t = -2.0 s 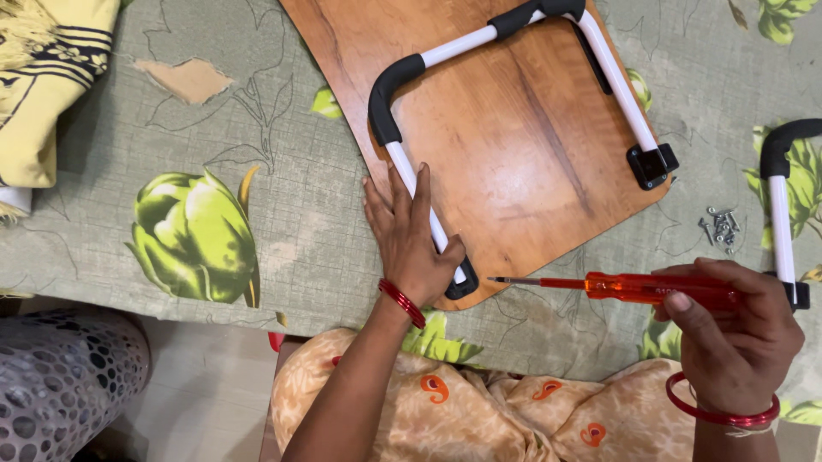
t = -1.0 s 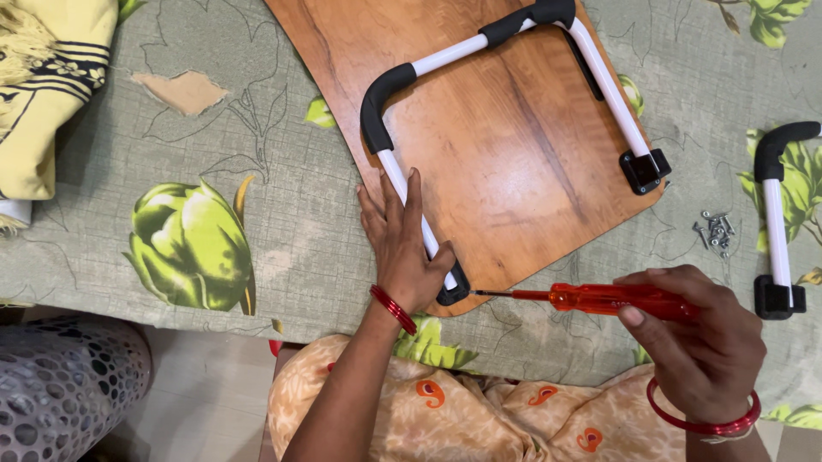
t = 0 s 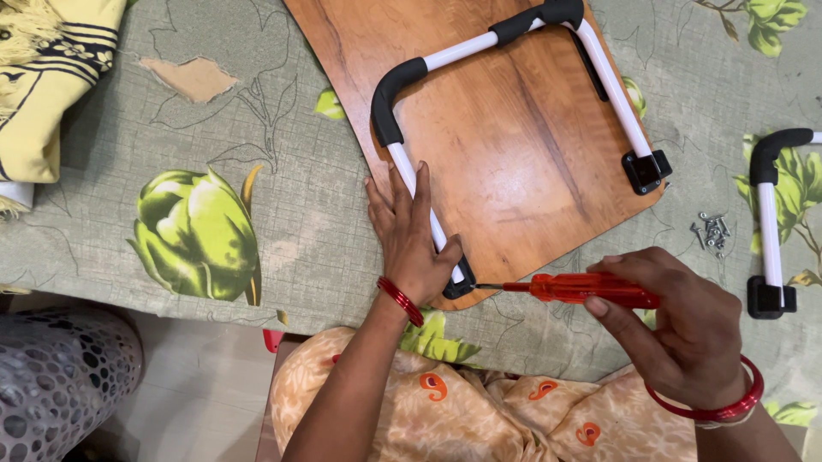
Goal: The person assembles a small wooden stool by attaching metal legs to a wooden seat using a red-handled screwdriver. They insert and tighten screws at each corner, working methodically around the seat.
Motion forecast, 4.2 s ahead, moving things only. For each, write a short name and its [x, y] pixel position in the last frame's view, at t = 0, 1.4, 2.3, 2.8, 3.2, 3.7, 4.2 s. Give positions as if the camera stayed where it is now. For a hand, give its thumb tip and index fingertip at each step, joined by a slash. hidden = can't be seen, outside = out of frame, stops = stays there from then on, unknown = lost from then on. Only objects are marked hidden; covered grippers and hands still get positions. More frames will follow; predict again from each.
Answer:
red-handled screwdriver: [560, 287] [521, 294] [529, 301] [528, 296] [522, 310] stops
small metal screw: [473, 285] [460, 299] [462, 299] [466, 291] [458, 306] stops
left hand: [456, 243]/[422, 165] [459, 229]/[418, 152] [460, 225]/[420, 150] stops
right hand: [595, 299]/[609, 267] [537, 296]/[550, 253] [570, 320]/[566, 287] [561, 320]/[564, 283] [573, 341]/[551, 319] [567, 331]/[549, 305] [551, 335]/[537, 307]

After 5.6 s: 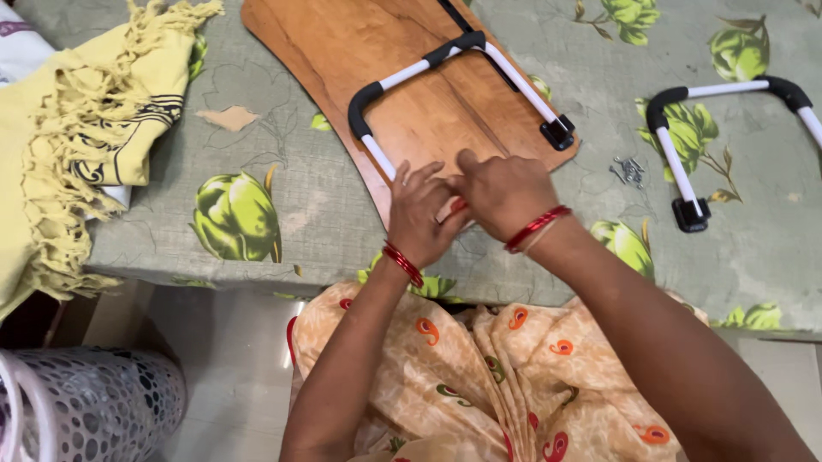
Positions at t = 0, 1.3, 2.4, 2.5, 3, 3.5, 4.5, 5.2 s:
red-handled screwdriver: [459, 205] [436, 217] hidden hidden [433, 219] [432, 216] [430, 211] [441, 211]
left hand: [470, 213]/[463, 189] [441, 244]/[402, 179] [442, 246]/[416, 191] [443, 249]/[415, 193] [441, 250]/[416, 194] [445, 231]/[416, 190] [443, 233]/[412, 181] [447, 234]/[414, 182]
right hand: [450, 184]/[475, 174] [450, 213]/[460, 213] [427, 226]/[434, 219] [445, 239]/[457, 227] [452, 225]/[460, 220] [429, 220]/[431, 213] [449, 207]/[450, 206] [469, 214]/[474, 208]

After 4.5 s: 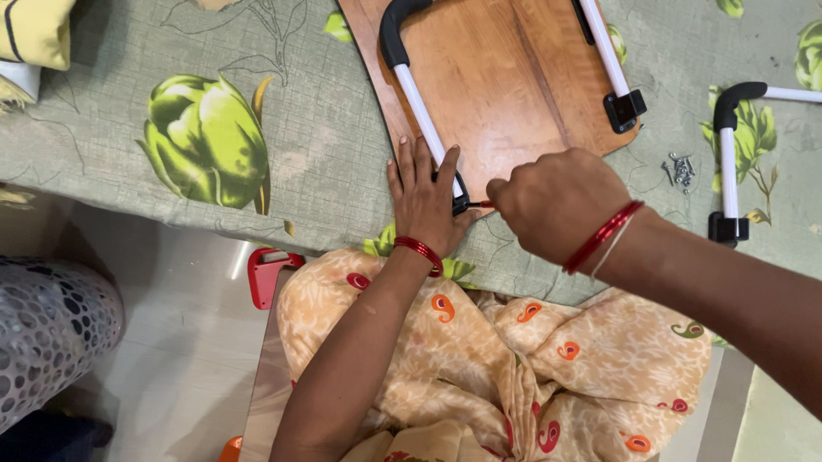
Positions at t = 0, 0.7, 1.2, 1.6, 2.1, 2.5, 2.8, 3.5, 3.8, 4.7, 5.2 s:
red-handled screwdriver: [489, 204] [504, 207] [499, 205] [494, 202] [511, 191] [539, 183] [559, 199] [661, 279] [695, 255] [672, 213] [709, 226]
left hand: [476, 215]/[453, 146] [483, 219]/[456, 147] [476, 216]/[454, 148] [477, 216]/[455, 144] [477, 216]/[456, 145] [485, 221]/[460, 147] [481, 218]/[465, 155] [551, 274]/[564, 226] [556, 273]/[564, 224] [559, 271]/[567, 220] [575, 250]/[574, 204]
right hand: [519, 207]/[515, 203] [542, 220]/[550, 214] [533, 217]/[535, 203] [524, 206]/[527, 202] [522, 191]/[535, 181] [553, 191]/[566, 177] [578, 216]/[589, 205] [665, 297]/[670, 287] [694, 272]/[705, 266] [674, 229]/[677, 219] [720, 241]/[723, 234]

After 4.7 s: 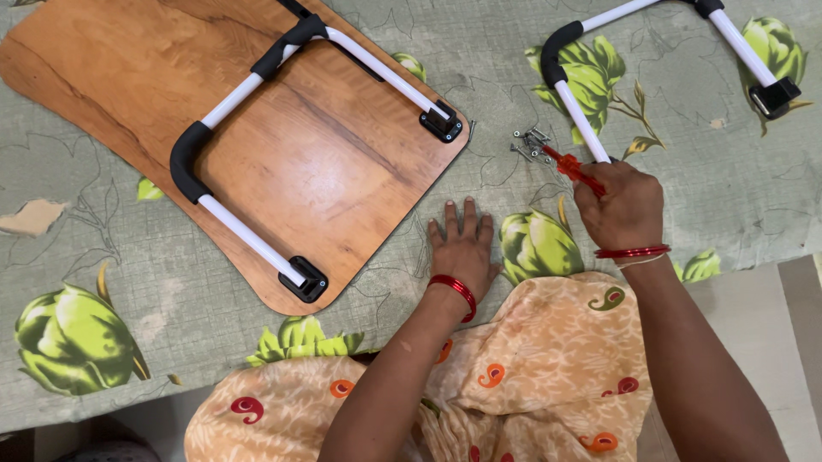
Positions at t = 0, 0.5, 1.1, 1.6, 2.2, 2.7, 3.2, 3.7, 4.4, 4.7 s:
red-handled screwdriver: [570, 167] [596, 172] [609, 196] [611, 198] [566, 214] [549, 220] [519, 224] [409, 237] [265, 263] [247, 269]
small metal screw: hidden [525, 129] [521, 147] [521, 147] [469, 172] [449, 185] [417, 213] [326, 263] [233, 292] [225, 297]
left hand: [498, 269]/[486, 214] [502, 242]/[482, 198] [521, 154]/[518, 144] [508, 159]/[512, 144] [461, 174]/[471, 168] [442, 183]/[453, 180] [410, 203]/[417, 191] [269, 253]/[252, 240] [287, 259]/[264, 228] [286, 261]/[264, 228]
right hand: [579, 182]/[579, 169] [613, 182]/[615, 172] [631, 212]/[636, 200] [636, 213]/[637, 201] [596, 228]/[595, 213] [577, 234]/[574, 218] [553, 236]/[564, 214] [448, 231]/[452, 199] [281, 260]/[258, 227] [261, 269]/[230, 236]

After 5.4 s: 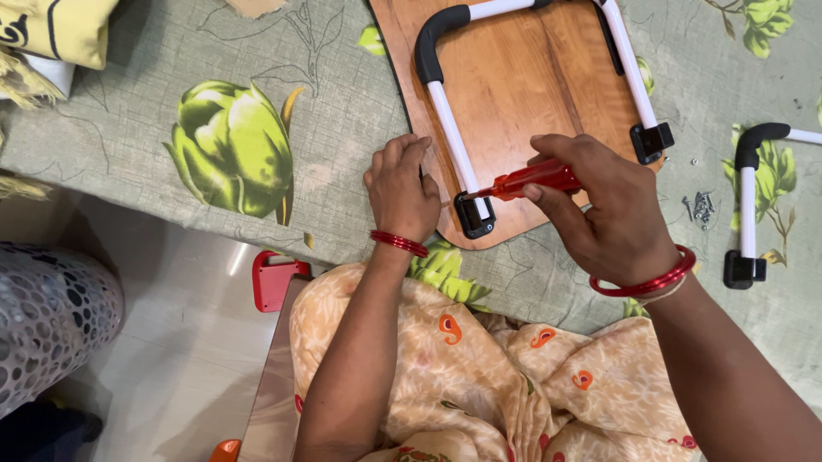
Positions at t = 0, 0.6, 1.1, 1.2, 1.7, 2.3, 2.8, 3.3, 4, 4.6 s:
red-handled screwdriver: [516, 185] [514, 184] [507, 168] [509, 171] [504, 169] [496, 170] [495, 156] [509, 172] [498, 175] [500, 173]
left hand: [422, 183]/[427, 139] [435, 196]/[447, 164] [455, 182]/[466, 165] [472, 188]/[476, 170] [483, 194]/[482, 177] [481, 196]/[478, 178] [479, 190]/[476, 168] [463, 167]/[470, 153] [432, 142]/[428, 128] [462, 159]/[460, 138]
right hand: [528, 189]/[537, 143] [531, 176]/[544, 142] [523, 154]/[552, 127] [513, 148]/[533, 124] [511, 146]/[541, 128] [518, 188]/[506, 155] [493, 138]/[541, 124] [519, 153]/[537, 145] [499, 162]/[522, 146] [502, 165]/[530, 146]

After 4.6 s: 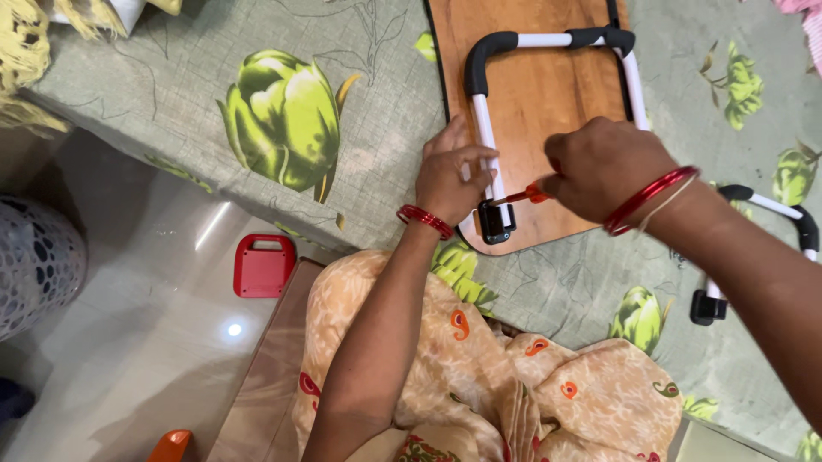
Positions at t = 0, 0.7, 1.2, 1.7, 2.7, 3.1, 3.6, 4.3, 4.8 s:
red-handled screwdriver: [537, 191] [543, 194] [542, 194] [522, 198] [524, 202] [527, 202] [495, 193] [534, 186] [671, 262]
left hand: [489, 174]/[492, 154] [489, 168]/[488, 147] [487, 179]/[502, 163] [485, 181]/[493, 157] [483, 171]/[492, 151] [480, 167]/[483, 147] [477, 168]/[481, 151] [467, 175]/[476, 157] [523, 214]/[529, 192]
right hand: [541, 184]/[568, 173] [544, 200]/[564, 180] [571, 207]/[578, 191] [569, 212]/[544, 198] [535, 211]/[539, 193] [561, 214]/[559, 208] [522, 193]/[520, 190] [536, 190]/[560, 173] [692, 277]/[710, 274]

